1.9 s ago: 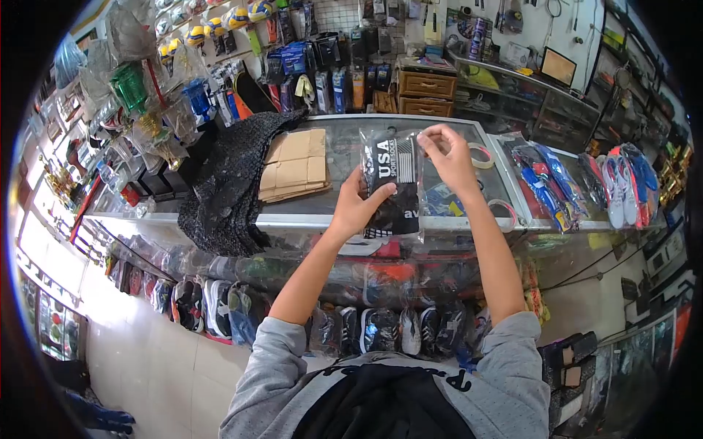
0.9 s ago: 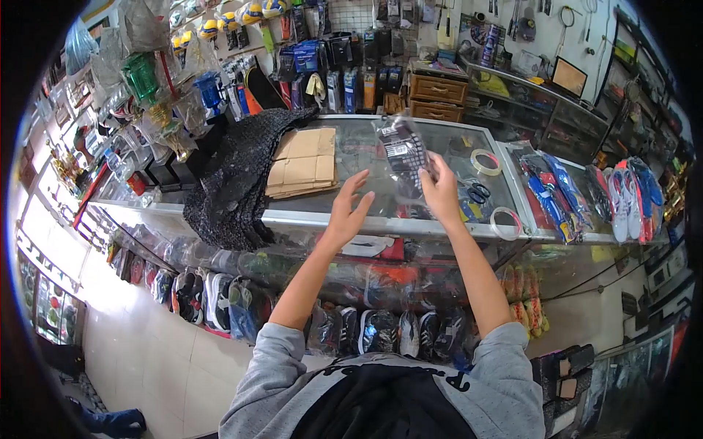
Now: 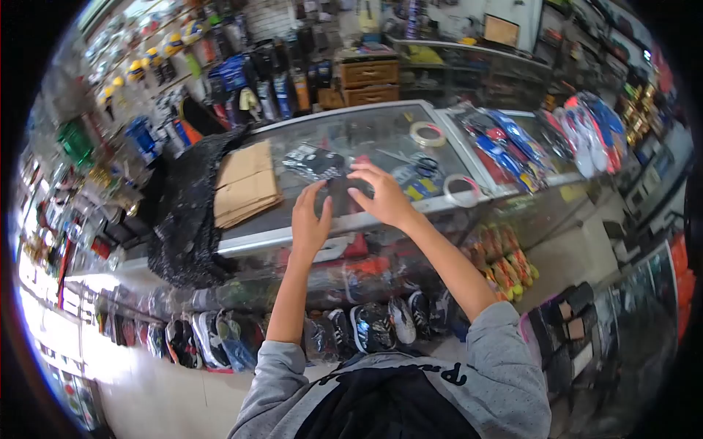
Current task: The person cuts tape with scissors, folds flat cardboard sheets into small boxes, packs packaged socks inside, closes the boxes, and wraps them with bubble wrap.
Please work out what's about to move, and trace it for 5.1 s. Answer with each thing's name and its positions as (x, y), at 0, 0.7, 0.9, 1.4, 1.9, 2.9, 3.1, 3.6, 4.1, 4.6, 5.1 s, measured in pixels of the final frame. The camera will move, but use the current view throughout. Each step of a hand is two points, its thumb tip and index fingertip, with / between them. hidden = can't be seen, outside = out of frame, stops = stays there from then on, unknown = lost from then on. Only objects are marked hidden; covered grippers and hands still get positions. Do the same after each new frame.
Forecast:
clear tape roll: (461, 190) (478, 189) (479, 189) (475, 180) (421, 197) (376, 203) stops
black-handled scissors: (415, 162) (415, 162) (415, 162) (415, 162) (415, 162) (415, 162) (415, 164) (422, 152) (419, 165) (420, 166) (411, 192)
left hand: (333, 200)/(327, 183) (484, 194)/(476, 180) (482, 189)/(474, 184) (481, 167)/(477, 168) (429, 176)/(423, 166) (382, 193)/(377, 162) stops
right hand: (353, 190)/(352, 176) (488, 197)/(487, 192) (488, 198)/(488, 194) (489, 200)/(487, 196) (448, 162)/(449, 156) (397, 153)/(401, 144) (425, 172)/(430, 165) (430, 160)/(432, 146) (433, 171)/(439, 165) (439, 169)/(444, 166) (376, 157)/(372, 145)

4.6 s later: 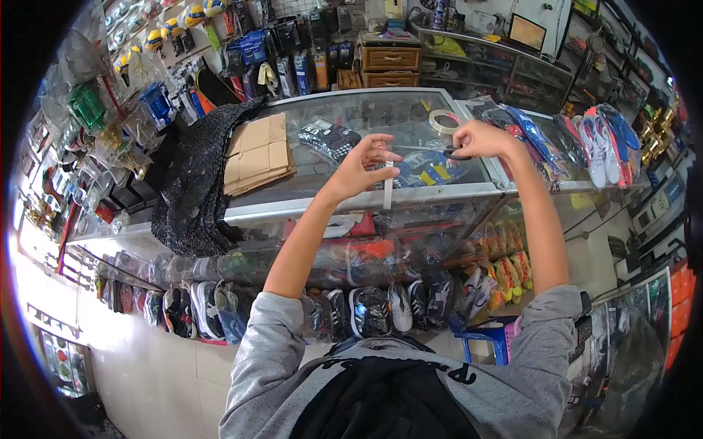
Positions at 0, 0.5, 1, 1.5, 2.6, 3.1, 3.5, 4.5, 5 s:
black-handled scissors: (437, 150) (427, 174) (427, 174) (427, 174) (432, 165) (442, 161) (438, 156) (428, 170) (428, 170)
right hand: (455, 156)/(460, 154) (394, 136)/(391, 124) (378, 176)/(380, 154) (388, 151)/(397, 132) (443, 175)/(447, 167) (450, 173)/(458, 162) (450, 163)/(458, 161) (393, 143)/(391, 131) (376, 166)/(378, 142)

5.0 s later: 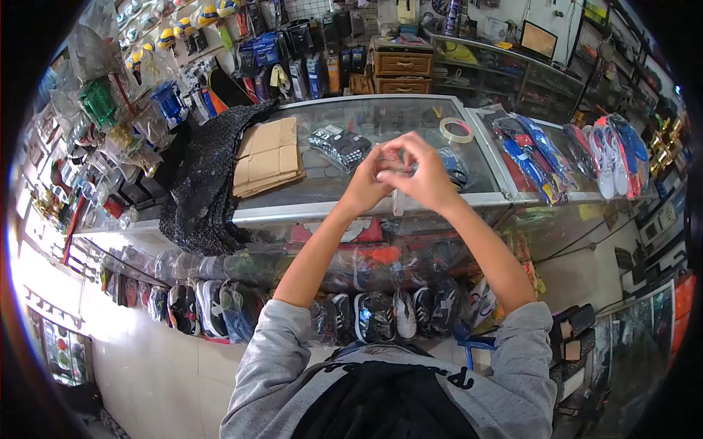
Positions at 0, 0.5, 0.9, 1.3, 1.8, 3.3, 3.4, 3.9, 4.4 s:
clear tape roll: (399, 196) (398, 193) (397, 187) (397, 187) (396, 188) (468, 188) (481, 188) stops
black-handled scissors: (436, 181) (436, 181) (436, 181) (448, 163) (447, 166) (441, 161) stops
left hand: (402, 181)/(398, 145) (409, 189)/(403, 152) (406, 184)/(404, 154) (406, 180)/(400, 154) (404, 178)/(402, 153) (483, 199)/(478, 164) (489, 205)/(488, 170) (480, 182)/(479, 174) (412, 155)/(416, 149)
right hand: (385, 174)/(388, 150) (403, 157)/(407, 137) (442, 156)/(446, 144) (463, 174)/(468, 162) (457, 177)/(463, 168) (500, 171)/(504, 171) (506, 176)/(509, 177) (490, 175)/(493, 164) (429, 173)/(434, 169)

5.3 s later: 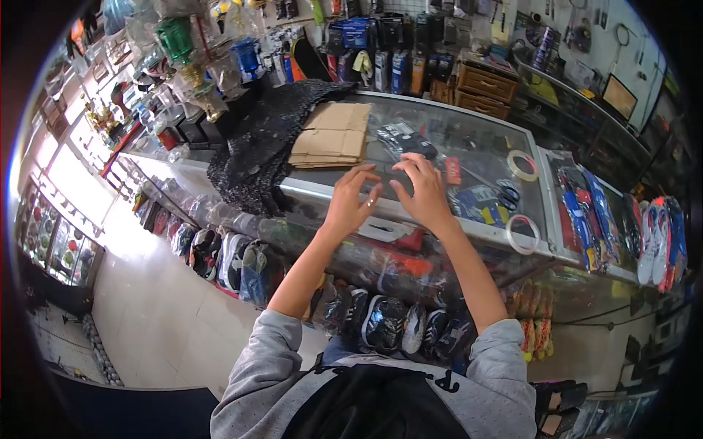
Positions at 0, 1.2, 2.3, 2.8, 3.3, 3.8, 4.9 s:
small folding cardboard box: (332, 134) (330, 128) (454, 185) (467, 194) (447, 195) (441, 194) (449, 201)
left hand: (380, 189)/(377, 174) (327, 152)/(330, 130) (450, 199)/(408, 137) (441, 174)/(428, 158) (447, 158)/(429, 135) (405, 169)/(422, 144) (420, 184)/(431, 159)
right hand: (394, 186)/(399, 171) (376, 151)/(383, 139) (465, 216)/(473, 191) (500, 207)/(517, 191) (462, 219)/(480, 183) (449, 216)/(450, 196) (447, 255)/(439, 218)

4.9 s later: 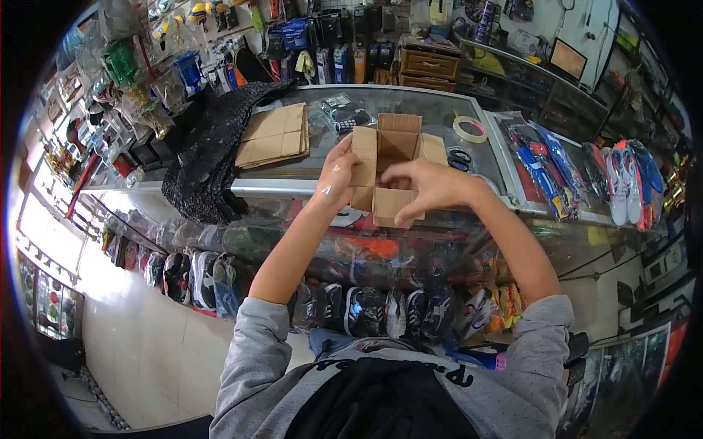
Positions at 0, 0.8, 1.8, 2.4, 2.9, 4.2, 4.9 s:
left hand: (361, 156)/(369, 131) (390, 156)/(384, 129) (380, 151)/(387, 137) (383, 153)/(391, 141) (379, 152)/(388, 141) (406, 177)/(392, 129) (403, 182)/(392, 131)
right hand: (401, 222)/(386, 188) (449, 131)/(448, 122) (414, 165)/(425, 141) (415, 165)/(423, 146) (433, 139)/(442, 109) (457, 142)/(450, 130) (414, 160)/(413, 139)

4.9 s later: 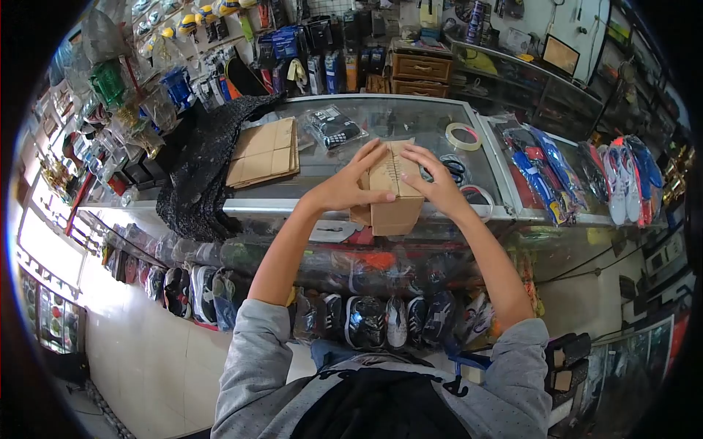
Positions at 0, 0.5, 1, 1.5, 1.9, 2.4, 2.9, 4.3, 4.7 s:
right hand: (405, 176)/(403, 154) (400, 187)/(406, 145) (400, 183)/(413, 140) (377, 191)/(381, 180) (390, 159)/(395, 159) (394, 179)/(400, 176) (399, 168)/(404, 169) (394, 184)/(407, 180) (390, 181)/(415, 154)

